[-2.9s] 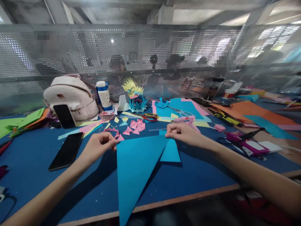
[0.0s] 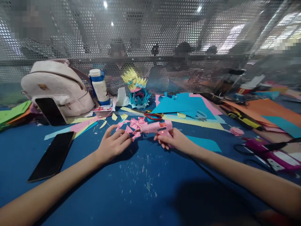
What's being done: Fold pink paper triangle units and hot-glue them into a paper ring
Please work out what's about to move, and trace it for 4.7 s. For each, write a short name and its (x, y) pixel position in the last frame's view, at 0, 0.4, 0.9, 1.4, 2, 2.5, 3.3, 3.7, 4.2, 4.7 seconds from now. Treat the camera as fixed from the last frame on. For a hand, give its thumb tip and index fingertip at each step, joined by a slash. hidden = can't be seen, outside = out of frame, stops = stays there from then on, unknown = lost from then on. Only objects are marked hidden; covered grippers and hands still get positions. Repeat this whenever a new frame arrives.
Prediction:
pink hot glue gun: (159, 127) (158, 134) (158, 136) (159, 136) (158, 138) (159, 137) (159, 138) (159, 138) stops
pink paper ring: (126, 129) (127, 129) (125, 134) (129, 132) (136, 140) (130, 134) (133, 137) stops
left hand: (129, 138)/(130, 141) (130, 139)/(132, 140) (129, 137)/(133, 137) (126, 143)/(125, 125) (129, 146)/(134, 149) (127, 142)/(130, 144) (126, 143)/(132, 145) stops
right hand: (156, 137)/(156, 141) (154, 144)/(155, 146) (155, 145)/(156, 146) (156, 145)/(155, 146) (156, 145)/(154, 147) (158, 145)/(158, 147) (158, 145)/(165, 152) (157, 145)/(167, 153) (157, 144)/(164, 153) (158, 142)/(160, 150)

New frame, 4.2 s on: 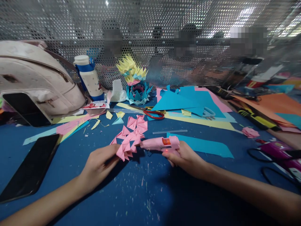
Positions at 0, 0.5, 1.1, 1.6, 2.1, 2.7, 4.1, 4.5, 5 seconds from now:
right hand: (159, 153)/(167, 162) (161, 150)/(163, 158) (160, 149)/(172, 168) (160, 149)/(165, 162) (160, 147)/(171, 167) (159, 148)/(164, 161) (160, 147)/(173, 167) (160, 146)/(174, 167) (161, 151)/(169, 165)

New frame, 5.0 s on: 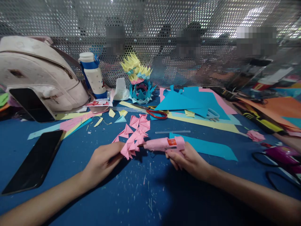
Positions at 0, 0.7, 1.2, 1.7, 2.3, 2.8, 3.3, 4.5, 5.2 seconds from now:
right hand: (164, 151)/(172, 165) (163, 151)/(177, 169) (164, 151)/(177, 169) (164, 152)/(178, 169) (164, 149)/(176, 167) (164, 149)/(166, 159) (165, 150)/(165, 156) (164, 146)/(178, 165) (164, 147)/(173, 161)

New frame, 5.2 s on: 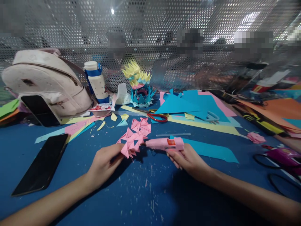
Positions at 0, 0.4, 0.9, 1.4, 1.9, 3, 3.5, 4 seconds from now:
pink hot glue gun: (167, 144) (169, 142) (204, 121) (202, 120) stops
pink paper ring: (132, 146) (128, 138) (130, 156) (138, 174) (141, 186) (139, 184) (132, 166) (129, 159)
pink folded paper triangle: hidden hidden hidden hidden (145, 130) (141, 137) (147, 142) (146, 142)
left hand: (124, 151)/(131, 154) (123, 149)/(127, 151) (125, 168)/(128, 170) (135, 192)/(132, 192) (132, 206)/(134, 208) (132, 204)/(130, 206) (128, 178)/(130, 180) (127, 171)/(128, 173)
right hand: (164, 150)/(174, 163) (168, 146)/(167, 156) (197, 127)/(189, 122) unknown

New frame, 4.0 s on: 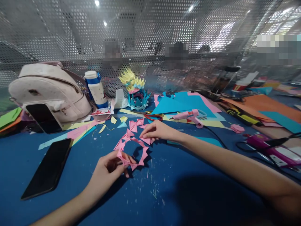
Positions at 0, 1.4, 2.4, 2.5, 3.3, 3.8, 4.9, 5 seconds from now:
pink folded paper triangle: (145, 139) (142, 134) (143, 164) (142, 164) (139, 163) (138, 164) (138, 159) (138, 159)
left hand: (130, 162)/(131, 165) (127, 157)/(127, 162) (129, 159)/(128, 161) (129, 159)/(129, 159) (129, 153)/(130, 154) (129, 152)/(128, 152) (131, 149)/(128, 149) (131, 149)/(127, 149)
right hand: (142, 138)/(140, 138) (143, 133)/(144, 129) (141, 159)/(141, 162) (142, 159)/(141, 162) (139, 160)/(139, 160) (136, 161)/(137, 162) (135, 155)/(136, 155) (135, 154)/(136, 155)

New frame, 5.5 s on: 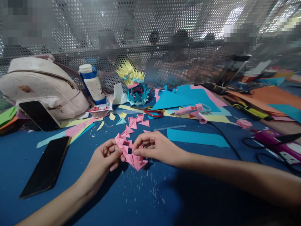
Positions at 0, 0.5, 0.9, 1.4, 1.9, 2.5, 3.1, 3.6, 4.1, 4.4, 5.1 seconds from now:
pink paper ring: (130, 154) (130, 154) (130, 154) (128, 152) (128, 148) (125, 165) (127, 172) stops
pink folded paper triangle: (136, 160) (136, 160) (136, 160) (136, 154) (137, 150) hidden hidden hidden hidden hidden hidden
left hand: (127, 147)/(123, 148) (128, 148)/(122, 149) (128, 147)/(123, 148) (126, 145)/(122, 146) (125, 143)/(123, 143) (123, 150)/(125, 146) (125, 155)/(130, 159) stops
right hand: (132, 155)/(134, 153) (131, 155)/(133, 153) (132, 155)/(132, 153) (133, 165)/(132, 153) (136, 157)/(132, 150) (134, 157)/(130, 155) (135, 163)/(131, 162) (136, 165)/(132, 163) (135, 164)/(133, 163) (134, 165)/(133, 163) (135, 159)/(133, 158)

